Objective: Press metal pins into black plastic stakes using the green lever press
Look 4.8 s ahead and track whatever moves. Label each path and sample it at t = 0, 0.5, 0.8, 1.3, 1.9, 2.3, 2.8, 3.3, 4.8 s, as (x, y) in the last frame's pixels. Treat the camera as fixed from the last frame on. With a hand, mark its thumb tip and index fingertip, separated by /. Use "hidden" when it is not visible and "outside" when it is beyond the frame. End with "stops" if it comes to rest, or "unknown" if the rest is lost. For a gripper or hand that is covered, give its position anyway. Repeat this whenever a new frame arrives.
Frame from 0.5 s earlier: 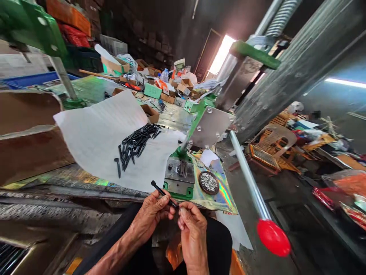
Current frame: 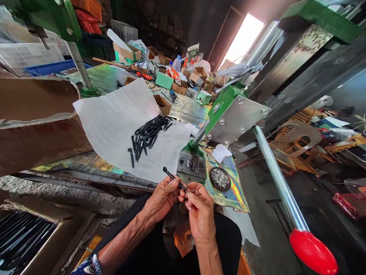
black plastic stake: (175, 180) (177, 180) (178, 177) (188, 165) (191, 151) (191, 151) (192, 150) (194, 153) (200, 154)
metal press lever with red knob: (280, 182) (280, 182) (280, 182) (280, 182) (280, 182) (282, 182) (285, 180) (283, 180) (244, 165)
left hand: (181, 181)/(179, 181) (183, 182)/(180, 182) (187, 184)/(184, 182) (196, 169)/(193, 170) (195, 156)/(194, 158) (195, 156)/(194, 156) (195, 156)/(194, 156) (195, 157)/(195, 157) (194, 161)/(197, 160)
right hand: (189, 192)/(189, 187) (190, 194)/(191, 190) (193, 192)/(193, 189) (195, 174)/(196, 172) (215, 179)/(215, 176) (289, 197)/(281, 192) (307, 204)/(292, 186) (307, 203)/(290, 184) (228, 180)/(227, 181)

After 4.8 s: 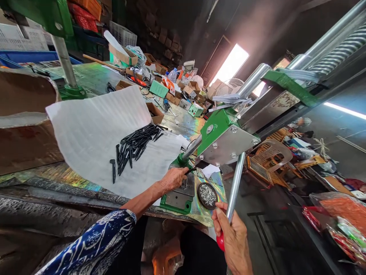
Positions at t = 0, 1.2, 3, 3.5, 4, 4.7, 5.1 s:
black plastic stake: (189, 170) (189, 170) (150, 165) stops
metal press lever with red knob: (234, 191) (251, 203) hidden (268, 212) stops
left hand: (183, 177)/(186, 177) (184, 178)/(185, 176) (130, 167)/(135, 165) (131, 160)/(129, 154) (140, 170)/(136, 169) (143, 177)/(140, 174) (143, 174)/(140, 172)
right hand: (218, 206)/(217, 205) (237, 224)/(233, 215) unknown

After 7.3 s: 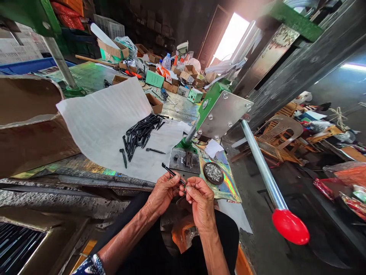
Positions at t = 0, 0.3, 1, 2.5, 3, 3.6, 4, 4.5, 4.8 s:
black plastic stake: (174, 173) (175, 175) (177, 174) (186, 148) (189, 150) (192, 150) stops
metal press lever with red knob: (263, 167) (263, 167) (263, 167) (267, 167) (252, 166) (235, 160) (232, 158) (231, 160) (239, 161)
left hand: (182, 177)/(179, 178) (184, 179)/(180, 180) (187, 178)/(185, 179) (187, 154)/(186, 155) (187, 156)/(188, 157) (188, 157)/(191, 156) stops
right hand: (188, 186)/(188, 182) (189, 187)/(190, 183) (188, 183)/(189, 182) (286, 189)/(274, 174) (256, 187)/(244, 172) (221, 174)/(221, 174) (217, 173)/(219, 174) (216, 172)/(217, 174) (224, 181)/(226, 178)

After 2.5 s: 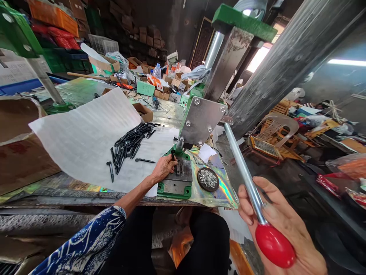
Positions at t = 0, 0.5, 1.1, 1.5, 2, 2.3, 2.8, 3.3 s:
black plastic stake: (173, 157) (178, 158) (182, 157) (183, 159) (183, 162) (182, 160) (160, 153) (142, 164)
metal press lever with red knob: (245, 176) (233, 175) (220, 168) (219, 166) (219, 167) (224, 168) stops
left hand: (177, 163)/(176, 164) (177, 164)/(178, 166) (179, 165)/(182, 164) (180, 167)/(182, 165) (179, 168)/(182, 165) (179, 167)/(181, 165) (165, 159)/(166, 158) (152, 162)/(152, 165)
right hand: (267, 200)/(256, 182) (237, 199)/(228, 180) (205, 184)/(208, 183) (203, 183)/(208, 183) (203, 181)/(207, 182) (209, 191)/(215, 187) (211, 192)/(216, 187) (210, 195)/(215, 191)

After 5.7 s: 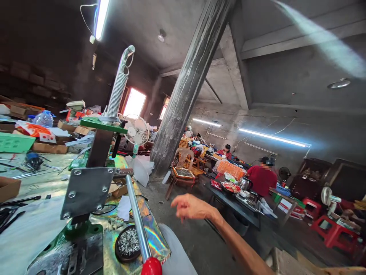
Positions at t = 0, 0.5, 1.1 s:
right hand: (174, 207)/(176, 206) (181, 210)/(178, 201) (161, 203)/(162, 201)

